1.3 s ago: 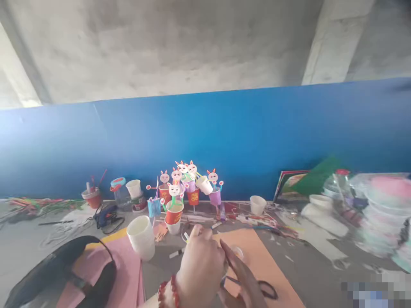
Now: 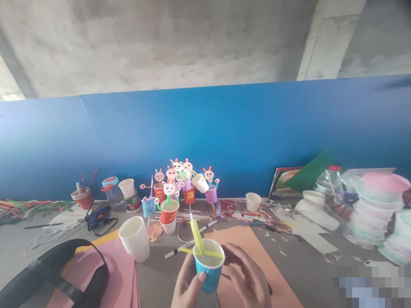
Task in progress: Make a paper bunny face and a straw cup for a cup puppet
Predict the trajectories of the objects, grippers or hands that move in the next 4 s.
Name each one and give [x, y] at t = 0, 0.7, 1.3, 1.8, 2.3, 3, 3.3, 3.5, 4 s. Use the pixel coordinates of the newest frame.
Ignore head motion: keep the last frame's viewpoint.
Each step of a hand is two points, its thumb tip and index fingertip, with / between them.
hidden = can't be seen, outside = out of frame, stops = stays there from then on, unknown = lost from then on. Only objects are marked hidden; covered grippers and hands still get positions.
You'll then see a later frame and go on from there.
blue paper cup with straws: [209, 265] [202, 272] [209, 279] [207, 278] [205, 278] [205, 277] [206, 276] [204, 275] [203, 274]
left hand: [201, 271]/[204, 248] [199, 283]/[206, 252] [208, 299]/[210, 251] [206, 298]/[209, 250] [204, 297]/[205, 248] [204, 294]/[206, 248] [203, 294]/[206, 247] [202, 290]/[205, 246] [201, 289]/[207, 249]
right hand: [230, 266]/[224, 248] [233, 268]/[229, 274] [227, 271]/[229, 281] [224, 275]/[225, 280] [224, 272]/[223, 272] [227, 268]/[225, 277] [226, 268]/[224, 278] [228, 267]/[226, 275] [227, 268]/[225, 280]

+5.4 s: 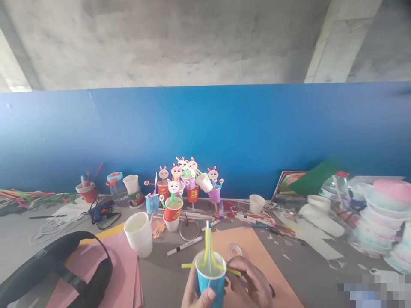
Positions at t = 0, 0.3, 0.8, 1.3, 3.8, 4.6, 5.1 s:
blue paper cup with straws: [211, 275] [208, 274] [214, 278] [217, 279] [222, 277] [225, 277] [226, 279]
left hand: [208, 290]/[213, 251] [206, 285]/[209, 249] [213, 295]/[214, 249] [216, 303]/[215, 254] [221, 292]/[217, 258] [199, 260]/[201, 269] [207, 263]/[209, 273]
right hand: [228, 270]/[228, 282] [233, 268]/[231, 274] [237, 266]/[233, 268] [237, 265]/[233, 268] unknown

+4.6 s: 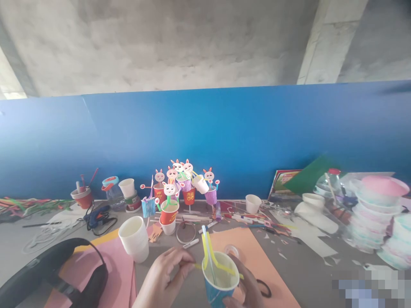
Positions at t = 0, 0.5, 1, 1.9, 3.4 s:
blue paper cup with straws: [220, 279] [221, 281] [224, 278] [227, 273] [218, 276]
left hand: [194, 262]/[196, 272] [202, 265]/[204, 275] [201, 265]/[203, 275] [201, 263]/[203, 273] [217, 286]/[220, 260]
right hand: [226, 295]/[230, 259] [225, 295]/[231, 257] [228, 293]/[232, 256] [232, 287]/[232, 256] [234, 279]/[230, 263]

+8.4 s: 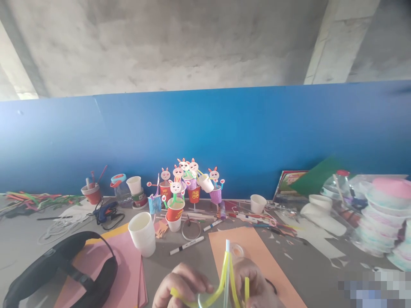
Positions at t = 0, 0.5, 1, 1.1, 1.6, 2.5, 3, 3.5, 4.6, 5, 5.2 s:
blue paper cup with straws: [218, 296] [217, 295] [218, 292] [220, 291] [220, 292] [216, 294] [213, 276] [211, 273] [217, 273] [219, 273] [219, 270]
right hand: outside outside/[236, 305] outside/[236, 302] outside/[237, 299] outside outside/[231, 307] [236, 289]/[221, 277] [226, 296]/[219, 275] [223, 254]/[218, 251] [220, 246]/[223, 258] [222, 245]/[230, 260]

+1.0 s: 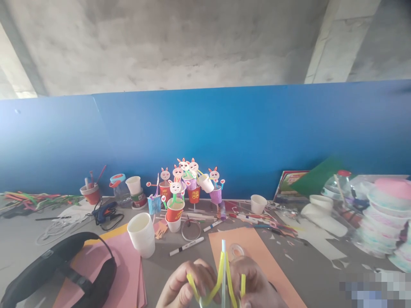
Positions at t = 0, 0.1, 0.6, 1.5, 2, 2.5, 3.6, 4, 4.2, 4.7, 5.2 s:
blue paper cup with straws: [219, 296] [221, 294] [220, 296] [217, 298] [214, 279] [211, 276] [217, 275] [220, 275] [219, 272] [223, 275] [224, 276]
left hand: [191, 291]/[206, 297] [193, 296]/[206, 295] [186, 304]/[191, 298] [196, 284]/[212, 297] [200, 257]/[205, 272] [196, 259]/[201, 277] unknown
right hand: outside/[237, 305] outside/[238, 302] outside outside [237, 292]/[221, 279] [227, 299]/[220, 277] [223, 256]/[218, 252] [221, 248]/[223, 259] [222, 247]/[230, 262] [222, 246]/[227, 258] [226, 241]/[228, 256]

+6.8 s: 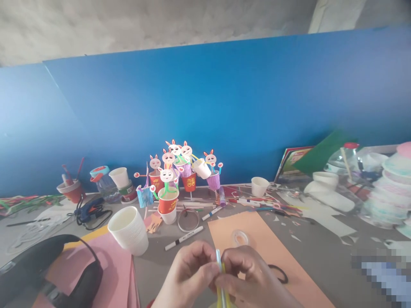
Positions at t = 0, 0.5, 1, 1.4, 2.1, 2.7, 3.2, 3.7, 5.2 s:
blue paper cup with straws: [223, 300] [224, 301] [221, 300] [223, 304] [224, 300] [225, 299] [235, 292] [237, 286] [208, 259]
left hand: [220, 261]/[217, 269] [214, 254]/[212, 264] [214, 257]/[210, 263] [213, 258]/[211, 260] [213, 258]/[210, 260] [210, 252]/[209, 257] [221, 281]/[228, 259] outside/[238, 263] [197, 262]/[203, 226]
right hand: [212, 277]/[224, 291] [213, 268]/[224, 286] [210, 268]/[222, 284] [210, 265]/[224, 279] [211, 256]/[226, 272] [214, 246]/[221, 266] [229, 231]/[238, 255] [236, 227]/[241, 251] [231, 249]/[227, 258]

